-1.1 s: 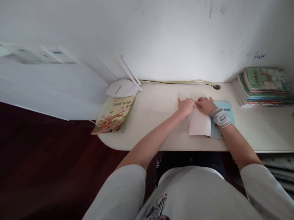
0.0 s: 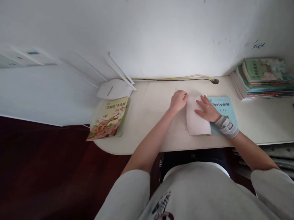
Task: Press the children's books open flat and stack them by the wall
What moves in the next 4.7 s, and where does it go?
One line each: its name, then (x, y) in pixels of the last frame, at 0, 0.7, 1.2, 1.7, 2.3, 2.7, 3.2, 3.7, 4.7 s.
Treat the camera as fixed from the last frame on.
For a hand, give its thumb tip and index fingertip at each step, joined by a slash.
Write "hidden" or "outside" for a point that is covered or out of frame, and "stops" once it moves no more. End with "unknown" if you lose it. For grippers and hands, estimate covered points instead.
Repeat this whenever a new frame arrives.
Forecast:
clear plastic book cover: (185, 115) (185, 117) (185, 117) (190, 115) (190, 115) (189, 115) (188, 115) (184, 115) (203, 115)
left hand: (186, 96)/(187, 96) (178, 114)/(178, 106) (179, 115)/(178, 107) (209, 132)/(212, 123) (204, 132)/(209, 123) (204, 133)/(208, 124) (200, 131)/(196, 119) (172, 119)/(172, 122) (211, 114)/(200, 97)
right hand: (196, 111)/(197, 101) (197, 117)/(198, 108) (193, 119)/(194, 110) (202, 101)/(202, 92) (200, 106)/(200, 95) (198, 107)/(198, 97) (194, 109)/(196, 99) (193, 130)/(195, 116) (206, 139)/(209, 118)

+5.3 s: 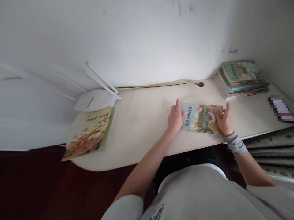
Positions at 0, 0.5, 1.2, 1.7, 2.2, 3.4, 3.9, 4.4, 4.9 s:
light blue children's book: (202, 119) (203, 120) (200, 120) (191, 118) (190, 117) (188, 118) (189, 119) stops
clear plastic book cover: (202, 115) (203, 116) (201, 113) (191, 114) (189, 113) (189, 115) (189, 117) stops
left hand: (184, 112)/(177, 101) (198, 116)/(194, 107) (184, 104)/(183, 106) (176, 110)/(174, 101) (192, 121)/(189, 110) (170, 109)/(171, 109) (169, 108)/(168, 112) (171, 110)/(169, 114) (173, 108)/(171, 111)
right hand: (217, 112)/(228, 103) (210, 119)/(213, 110) (215, 104)/(216, 104) (199, 100)/(199, 99) (181, 115)/(179, 108) (189, 110)/(187, 104) (191, 104)/(191, 107) (201, 103)/(207, 107) (201, 110)/(201, 109)

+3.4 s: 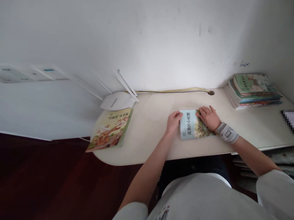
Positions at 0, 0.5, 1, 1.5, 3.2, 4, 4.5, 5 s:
light blue children's book: (199, 123) (200, 124) (201, 124) (201, 125) (252, 85) (250, 83) (254, 82) (254, 82)
clear plastic book cover: (199, 121) (200, 122) (201, 123) (200, 124) (249, 85) (248, 84) hidden hidden
clear plastic book cover: (166, 108) (166, 108) (166, 108) (166, 108) (166, 108) (166, 108) (166, 108) (182, 111)
right hand: (199, 115)/(198, 110) (203, 110)/(202, 113) (211, 110)/(216, 114) (211, 117)/(211, 115) (272, 79)/(267, 81) (262, 79)/(262, 81) (222, 107)/(219, 102) (201, 122)/(199, 117)

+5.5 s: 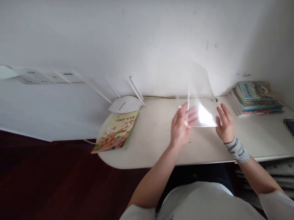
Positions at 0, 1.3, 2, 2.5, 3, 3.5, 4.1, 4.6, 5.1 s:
yellow children's book: (116, 131) (119, 131) (119, 129) (179, 121) (185, 128) (186, 128) (189, 128) stops
clear plastic book cover: (197, 98) (207, 127) (207, 127) (207, 127) (207, 127) (207, 127) (207, 127) (207, 127) (211, 124)
left hand: (182, 109)/(188, 104) (133, 135)/(125, 134) (88, 131)/(88, 131) (163, 127)/(165, 124) (171, 131)/(174, 129) (177, 135)/(173, 130) (198, 136)/(201, 124) (209, 137)/(213, 133) (209, 137)/(213, 133)
right hand: (217, 120)/(216, 107) outside (201, 147)/(199, 138) (187, 148)/(189, 125) (190, 146)/(188, 134) (189, 147)/(190, 131) (204, 136)/(205, 124) (217, 134)/(219, 127) (222, 133)/(218, 127)

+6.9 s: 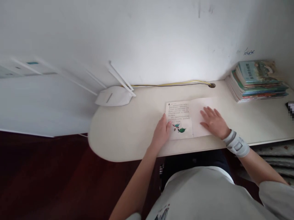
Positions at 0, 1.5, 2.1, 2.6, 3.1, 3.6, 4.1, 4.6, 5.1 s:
yellow children's book: (191, 119) (199, 118) (201, 118) (202, 118) (201, 116) (217, 115) (221, 114) (217, 115) (214, 115)
clear plastic book cover: (195, 119) (194, 119) (194, 119) (193, 118) (187, 120) (199, 117) (201, 117) (196, 118) (192, 118)
left hand: (170, 122)/(166, 113) (165, 126)/(170, 119) (164, 126)/(170, 120) (173, 121)/(173, 115) (182, 105)/(192, 110) (205, 120)/(201, 111) (207, 121)/(203, 112) (200, 121)/(197, 112) (193, 123)/(189, 115)
right hand: (202, 123)/(201, 113) (190, 132)/(186, 116) (192, 132)/(188, 116) (205, 124)/(205, 115) (212, 119)/(209, 112) (224, 115)/(225, 107) (236, 109)/(230, 105) (199, 111)/(200, 97) (195, 113)/(193, 104)

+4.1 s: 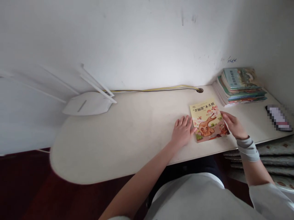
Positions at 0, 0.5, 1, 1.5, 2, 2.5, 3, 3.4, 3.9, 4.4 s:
yellow children's book: (209, 120) (204, 122) (202, 121) (201, 121) (200, 122) stops
clear plastic book cover: (189, 123) (184, 125) (180, 125) stops
left hand: (195, 128)/(191, 118) (188, 128)/(186, 119) (180, 131)/(177, 122) (182, 133)/(178, 122) (184, 133)/(179, 122) (185, 132)/(179, 121) (185, 132)/(179, 121) (184, 132)/(179, 120) (183, 133)/(179, 120) (192, 139)/(184, 122)
right hand: (222, 116)/(217, 111) (187, 118)/(187, 104) (182, 120)/(180, 110) (183, 116)/(184, 102) (182, 116)/(182, 102) (182, 114)/(184, 106) (184, 114)/(185, 107) (184, 115)/(185, 108) (182, 116)/(183, 110) (184, 116)/(184, 107)

